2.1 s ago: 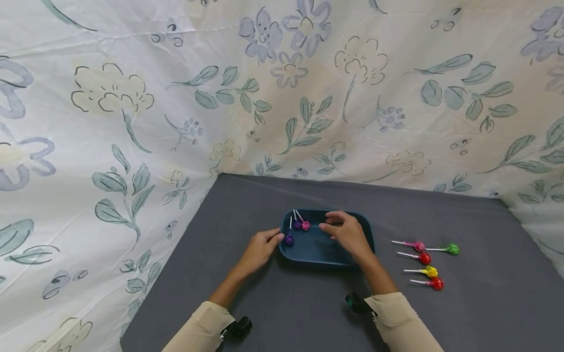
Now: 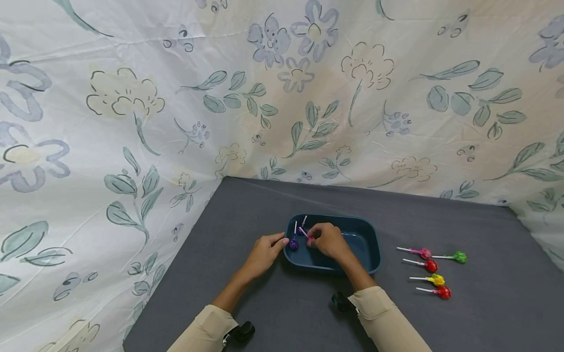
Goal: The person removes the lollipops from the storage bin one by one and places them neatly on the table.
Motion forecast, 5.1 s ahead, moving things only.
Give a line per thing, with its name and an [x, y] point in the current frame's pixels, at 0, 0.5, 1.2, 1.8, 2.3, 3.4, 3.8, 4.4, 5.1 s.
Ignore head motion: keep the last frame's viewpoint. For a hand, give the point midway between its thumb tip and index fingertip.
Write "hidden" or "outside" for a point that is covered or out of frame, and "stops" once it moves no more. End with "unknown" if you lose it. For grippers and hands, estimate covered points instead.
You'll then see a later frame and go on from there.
pink lollipop: [310, 239] [316, 237] [329, 234] [343, 233] [360, 235] [400, 241] [418, 247] [447, 253] [464, 261]
right hand: [310, 241] [316, 237] [330, 232] [343, 232] [358, 233] [399, 239] [417, 244] [448, 250] [469, 258]

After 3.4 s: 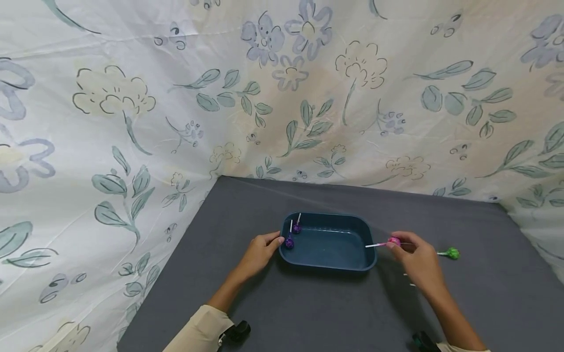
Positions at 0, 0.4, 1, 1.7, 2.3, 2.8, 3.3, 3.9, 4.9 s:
pink lollipop: [392, 242] [410, 248] [441, 254] [458, 262] [461, 265] stops
right hand: [392, 239] [410, 244] [442, 250] [463, 258] [468, 263] [467, 263] [470, 258] [453, 243] [403, 233]

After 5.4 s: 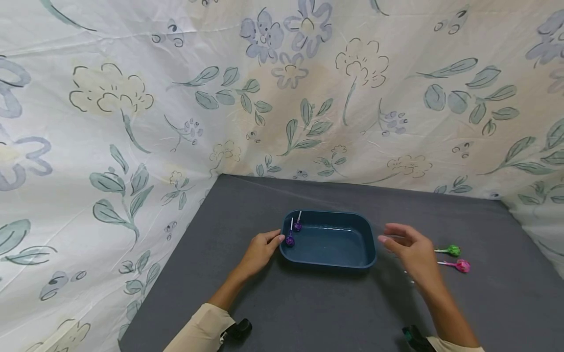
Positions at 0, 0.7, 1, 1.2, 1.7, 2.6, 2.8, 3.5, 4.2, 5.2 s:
purple lollipop: [290, 240] [290, 240] [290, 240] [290, 240] [290, 240] [290, 240] [290, 240] [289, 241] [294, 244] [313, 239]
right hand: [385, 230] [357, 230] [346, 230] [338, 231] [322, 233] [301, 236] [297, 237] [289, 246] [294, 245] [311, 240]

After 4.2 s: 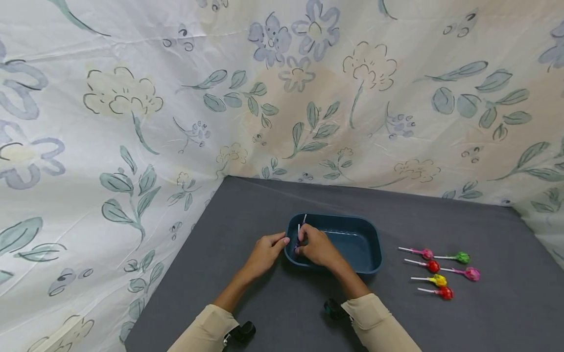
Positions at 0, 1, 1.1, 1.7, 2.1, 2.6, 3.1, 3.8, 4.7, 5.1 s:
purple lollipop: [299, 247] [319, 242] [320, 242] [334, 242] [347, 243] [365, 245] [384, 252] [415, 267] [457, 280] [469, 286]
right hand: [299, 248] [317, 243] [319, 243] [332, 243] [345, 243] [363, 244] [383, 249] [414, 263] [459, 275] [472, 282]

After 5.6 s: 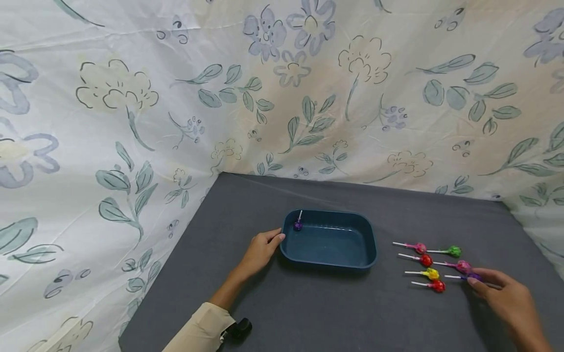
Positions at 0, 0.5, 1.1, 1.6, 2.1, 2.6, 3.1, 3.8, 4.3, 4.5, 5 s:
right hand: [477, 277] [477, 280] [477, 280] [476, 268] [456, 257] [425, 251] [401, 242] [377, 232] [356, 231] [349, 230] [333, 228]

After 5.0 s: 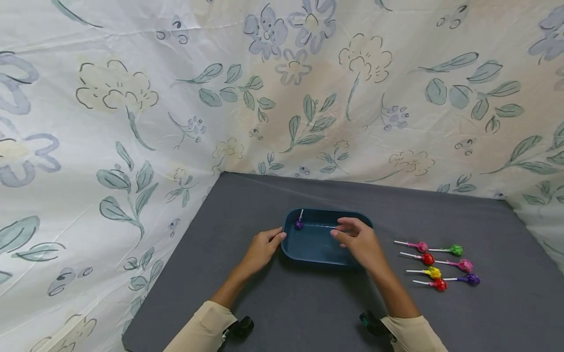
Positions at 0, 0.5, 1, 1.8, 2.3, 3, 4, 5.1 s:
purple lollipop: [299, 225] [299, 225] [299, 225] [299, 224] [294, 231] [298, 232] [318, 229] [350, 234]
right hand: [337, 226] [324, 222] [311, 223] [299, 223] [293, 232] [299, 235] [317, 228] [347, 233]

